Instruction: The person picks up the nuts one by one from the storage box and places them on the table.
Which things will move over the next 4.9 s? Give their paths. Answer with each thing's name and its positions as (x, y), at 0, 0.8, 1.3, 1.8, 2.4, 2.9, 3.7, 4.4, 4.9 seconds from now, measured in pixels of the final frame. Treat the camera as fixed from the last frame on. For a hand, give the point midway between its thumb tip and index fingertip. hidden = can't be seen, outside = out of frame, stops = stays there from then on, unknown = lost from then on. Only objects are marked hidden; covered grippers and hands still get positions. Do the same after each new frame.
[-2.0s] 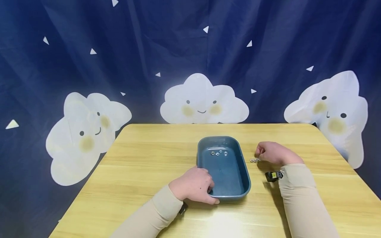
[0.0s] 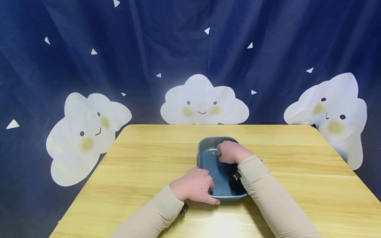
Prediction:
silver hex nut: hidden hidden hidden hidden hidden (225, 148) (247, 147) hidden hidden
right hand: (221, 158) (224, 158) (223, 158) (224, 160) (220, 155) (225, 148) (247, 147) (252, 161) (253, 164)

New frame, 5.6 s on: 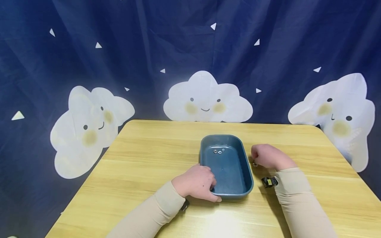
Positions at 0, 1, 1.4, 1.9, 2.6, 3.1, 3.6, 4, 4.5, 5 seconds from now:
silver hex nut: (220, 152) (220, 152) (220, 152) (220, 152) hidden hidden hidden hidden hidden (228, 146)
right hand: (256, 160) (242, 150) (230, 148) (221, 149) (220, 154) (223, 156) (223, 160) (222, 159) (222, 153) (229, 148)

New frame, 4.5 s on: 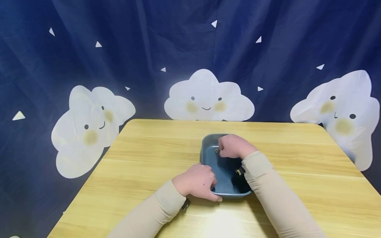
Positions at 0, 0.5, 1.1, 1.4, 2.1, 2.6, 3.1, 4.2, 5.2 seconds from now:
silver hex nut: hidden (230, 145) (251, 148) (253, 152) (259, 160) (260, 161) (260, 162) hidden hidden
right hand: (223, 152) (230, 147) (250, 150) (256, 155) (263, 163) (263, 163) (262, 159) (232, 153) (217, 154)

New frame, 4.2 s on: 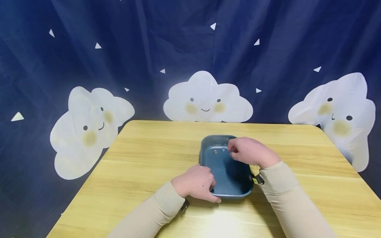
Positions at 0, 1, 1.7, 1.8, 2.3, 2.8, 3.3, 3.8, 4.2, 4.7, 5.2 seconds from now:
silver hex nut: (215, 152) (215, 152) (217, 157) (217, 157) (218, 160) (219, 160) (220, 156) (223, 154) (227, 152) (237, 150) (247, 151)
right hand: (230, 154) (216, 155) (219, 160) (219, 160) (222, 162) (221, 162) (221, 158) (223, 155) (227, 154) (237, 152) (248, 152)

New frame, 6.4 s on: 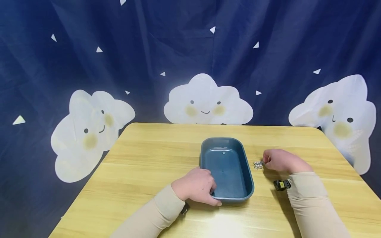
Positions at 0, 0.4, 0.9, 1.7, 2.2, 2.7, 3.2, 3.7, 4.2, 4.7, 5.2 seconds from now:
right hand: (266, 165) (266, 166) (265, 165) (261, 158) (248, 156) (232, 154) (222, 154) (223, 158) (227, 157) (227, 160) (225, 162)

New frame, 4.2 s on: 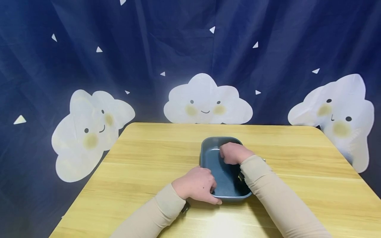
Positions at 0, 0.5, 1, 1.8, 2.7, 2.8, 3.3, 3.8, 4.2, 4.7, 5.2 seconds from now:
small silver hex nut: hidden hidden hidden (227, 150) (249, 149) (252, 149) (266, 150) (269, 156) (267, 163) stops
right hand: (227, 156) (226, 159) (225, 161) (228, 153) (251, 151) (254, 151) (268, 153) (270, 159) (268, 164) stops

